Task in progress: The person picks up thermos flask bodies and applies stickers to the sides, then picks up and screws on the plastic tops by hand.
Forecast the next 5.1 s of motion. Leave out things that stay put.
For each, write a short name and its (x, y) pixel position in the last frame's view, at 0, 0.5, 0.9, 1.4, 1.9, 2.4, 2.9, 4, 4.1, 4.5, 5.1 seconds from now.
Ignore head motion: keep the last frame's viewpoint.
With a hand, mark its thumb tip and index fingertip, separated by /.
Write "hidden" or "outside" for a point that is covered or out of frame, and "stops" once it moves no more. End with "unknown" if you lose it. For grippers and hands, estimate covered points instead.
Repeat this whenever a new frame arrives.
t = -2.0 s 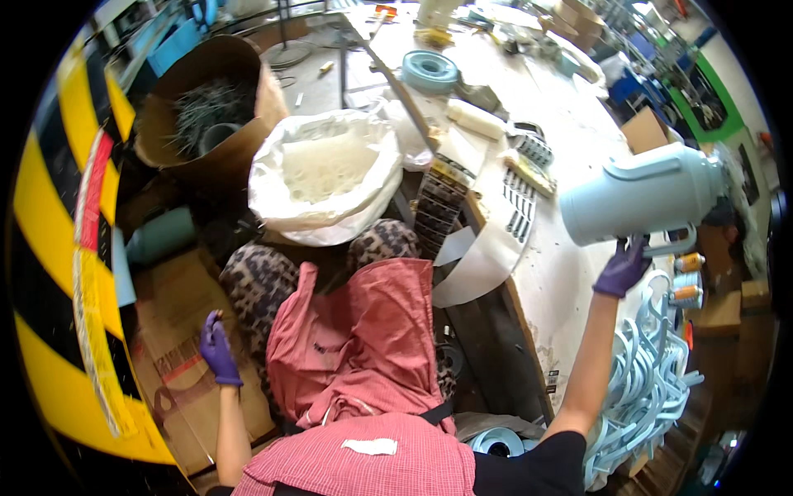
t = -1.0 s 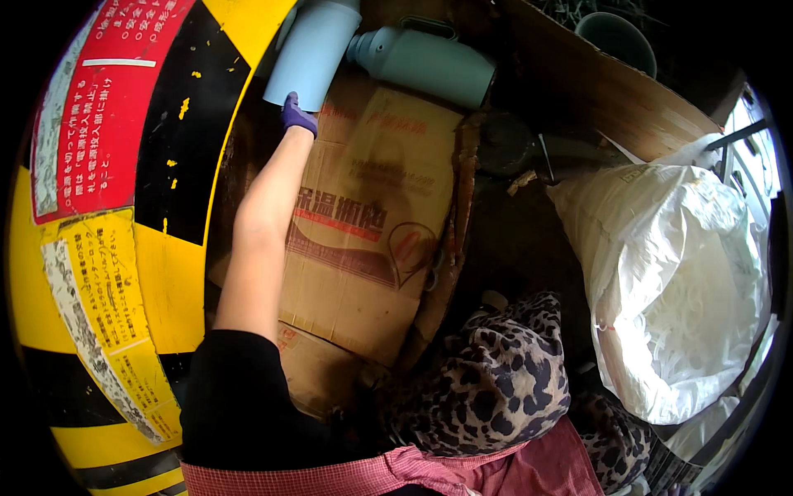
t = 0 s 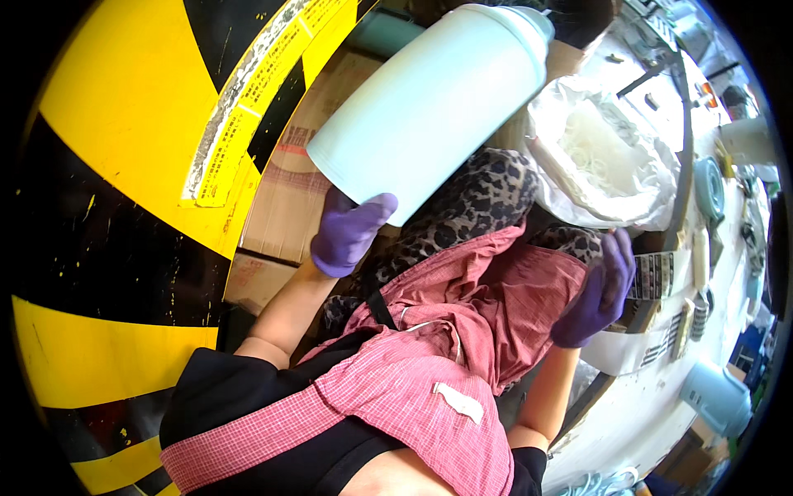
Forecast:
light blue thermos flask body: (431, 114) (580, 321) (571, 363) (590, 278) outside (535, 221) (619, 304) (570, 291) (572, 295) (604, 332) (599, 355)
translucent white sealing ring: hidden hidden hidden hidden hidden (594, 165) (645, 260) hidden hidden hidden hidden
thin light blue plastic sprue: (546, 12) (721, 352) (551, 413) (644, 340) hidden hidden hidden hidden hidden hidden hidden
left hand: (374, 206)/(375, 175) (504, 233)/(516, 210) (534, 383)/(658, 291) (627, 369)/(761, 204) outside (493, 294)/(551, 183) (518, 333)/(554, 284) (553, 316)/(564, 256) (547, 320)/(559, 256) (541, 327)/(567, 267) (537, 318)/(561, 275)
right hand: (599, 261)/(607, 235) (662, 413)/(711, 304) (542, 394)/(565, 354) (638, 317)/(678, 278) (634, 165)/(634, 157) (594, 163)/(593, 160) (659, 299)/(669, 253) (572, 276)/(594, 251) (564, 294)/(586, 264) (549, 306)/(556, 299) (554, 306)/(552, 298)

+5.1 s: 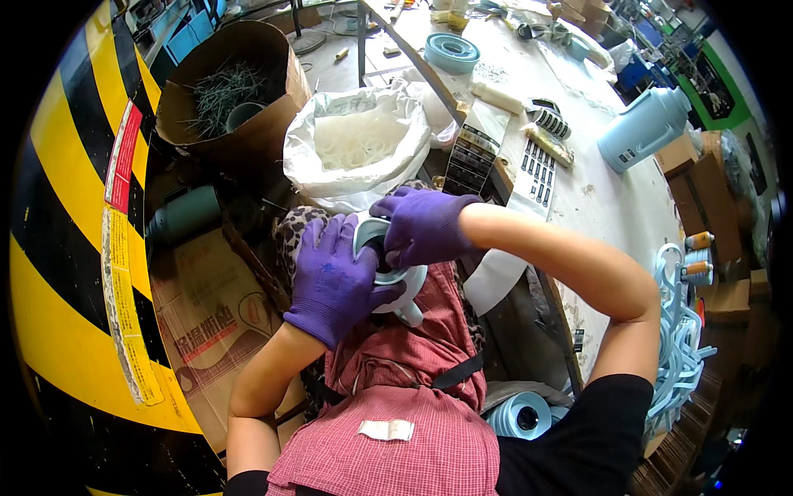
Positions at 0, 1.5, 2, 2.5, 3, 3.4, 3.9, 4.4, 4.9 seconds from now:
light blue thermos flask body: (387, 260) (367, 263) (372, 270) (367, 273) (350, 283) (368, 291) (382, 280) stops
left hand: (394, 283)/(370, 244) (378, 289)/(346, 265) (378, 311)/(358, 273) (375, 306)/(358, 283) (371, 335)/(350, 310) (379, 327)/(343, 305) (407, 315)/(361, 270) (403, 312)/(377, 279) (385, 302)/(364, 284)
right hand: (394, 264)/(392, 260) (379, 253)/(369, 225) (383, 286)/(386, 273) (378, 290)/(380, 280) (384, 285)/(369, 266) (387, 285)/(365, 253) (419, 303)/(403, 289) (389, 271)/(376, 252) (395, 310)/(392, 296)

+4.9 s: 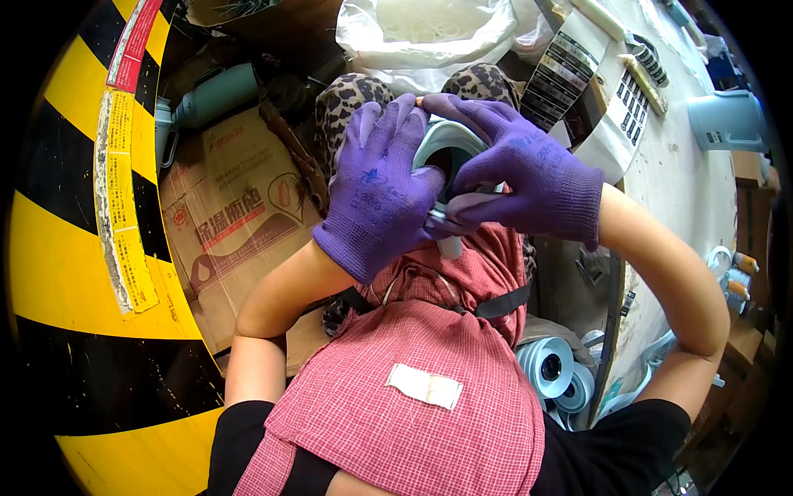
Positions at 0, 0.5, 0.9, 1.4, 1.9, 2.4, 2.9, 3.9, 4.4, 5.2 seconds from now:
light blue thermos flask body: (446, 167) (431, 160) (341, 140) (363, 99) (381, 73) (374, 88) (404, 108) (430, 106) (423, 106) (417, 121)
black and white barcode sticker: hidden hidden hidden hidden hidden hidden hidden (592, 67) (573, 104) (442, 192)
left hand: (448, 197)/(426, 169) (439, 199)/(408, 167) (195, 55)/(241, 35) (281, 26)/(303, 39) (303, 18)/(312, 33) (297, 26)/(311, 40) (369, 6)/(375, 8) (399, 197)/(382, 148) (411, 229)/(389, 172) (424, 216)/(439, 203)
right hand: (462, 209)/(460, 192) (514, 126)/(480, 123) (487, 123)/(477, 124) (479, 119)/(481, 121) outside (631, 8)/(625, 3) (584, 71)/(593, 57) (588, 62)/(598, 52) (576, 99)/(579, 85) (482, 183)/(502, 169)

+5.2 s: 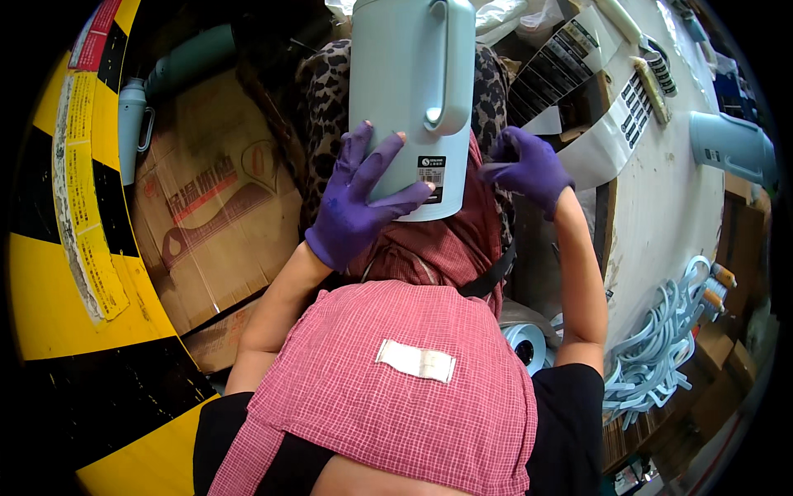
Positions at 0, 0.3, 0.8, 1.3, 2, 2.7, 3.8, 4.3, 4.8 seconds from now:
light blue thermos flask body: (409, 99) (414, 100) (391, 117) (430, 142) (415, 134) (421, 129) (417, 128) (420, 145) (390, 151)
black and white barcode sticker: (430, 179) (439, 183) (398, 205) hidden hidden hidden hidden hidden hidden
narrow black brand sticker: hidden hidden hidden (616, 120) (625, 122) (453, 123) (433, 78) (416, 69) (365, 75)
left hand: (408, 201)/(426, 190) (396, 225)/(406, 221) outside (353, 40)/(375, 8) (354, 11)/(362, 0) (403, 107)/(402, 82) (419, 63)/(379, 23) outside (416, 10)/(428, 8)
right hand: (472, 170)/(494, 157) (479, 179)/(465, 177) (640, 127)/(645, 113) (622, 115)/(626, 109) (626, 119)/(633, 114) (485, 132)/(479, 112) (490, 78)/(501, 66) (556, 178)/(555, 154) (490, 362)/(510, 338)

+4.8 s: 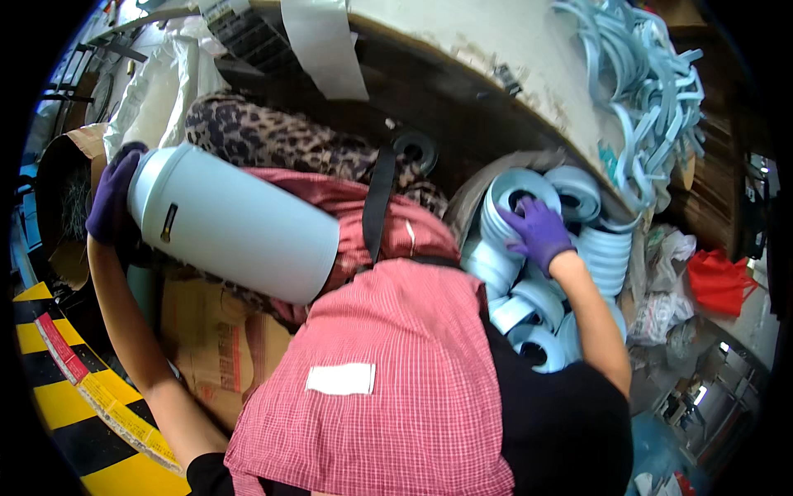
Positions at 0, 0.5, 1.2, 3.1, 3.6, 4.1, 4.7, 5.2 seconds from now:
light blue thermos flask body: (235, 226) (184, 174) (247, 129) (234, 149) (182, 231) (121, 231) (72, 319) (98, 319)
narrow black brand sticker: (169, 222) (128, 280) (204, 244) (179, 272) hidden hidden hidden hidden
round light blue screw-on cap: (520, 202) (537, 61) (474, 6) (400, 86) hidden hidden hidden hidden
light blue U-shaped carry handle: hidden hidden hidden hidden outside outside (84, 108) (102, 105)
left hand: (135, 172)/(142, 156) (129, 262)/(109, 250) (186, 218)/(168, 201) (140, 252)/(142, 227) (77, 346)/(53, 301) (108, 367)/(71, 311) (229, 326)/(106, 345) (241, 327)/(104, 345)
right hand: (511, 245)/(502, 208) (563, 89)/(561, 63) (514, 91)/(536, 16) outside outside outside (185, 84)/(176, 36) (170, 87)/(168, 50)

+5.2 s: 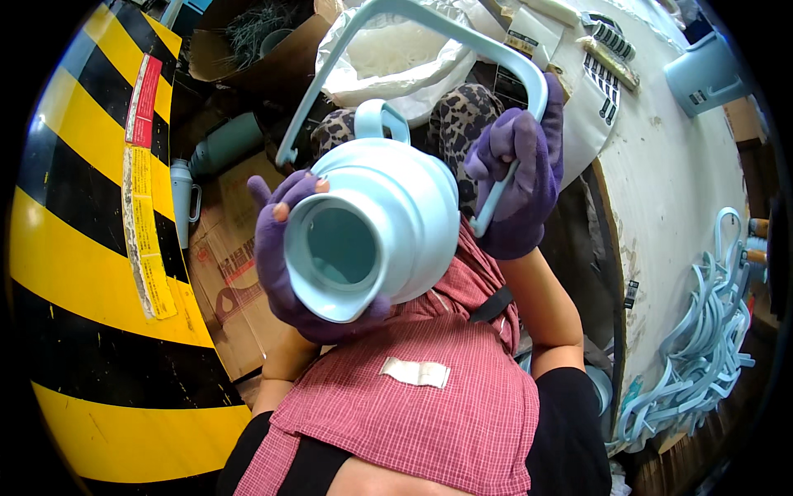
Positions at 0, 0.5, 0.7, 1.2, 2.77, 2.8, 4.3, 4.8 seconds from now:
light blue thermos flask body: (378, 226) (403, 263) (453, 273) (497, 260) (723, 128) stops
light blue thermos flask body: hidden hidden hidden hidden hidden hidden (226, 225) (262, 223)
light blue U-shaped carry handle: (446, 25) (376, 87) (387, 103) (410, 109) hidden hidden hidden hidden
left hand: (400, 312)/(272, 200) (243, 212)/(284, 170) (324, 222)/(348, 147) (359, 217)/(368, 161) (333, 160)/(338, 154) (312, 159)/(316, 150) (256, 245)/(228, 236) (245, 250)/(251, 254)
right hand: (527, 115)/(528, 70) (473, 144)/(475, 90) (495, 170)/(500, 110) (512, 152)/(489, 113) (493, 170)/(490, 134) (472, 178)/(469, 138) (544, 91)/(550, 85) (450, 230)/(432, 212)

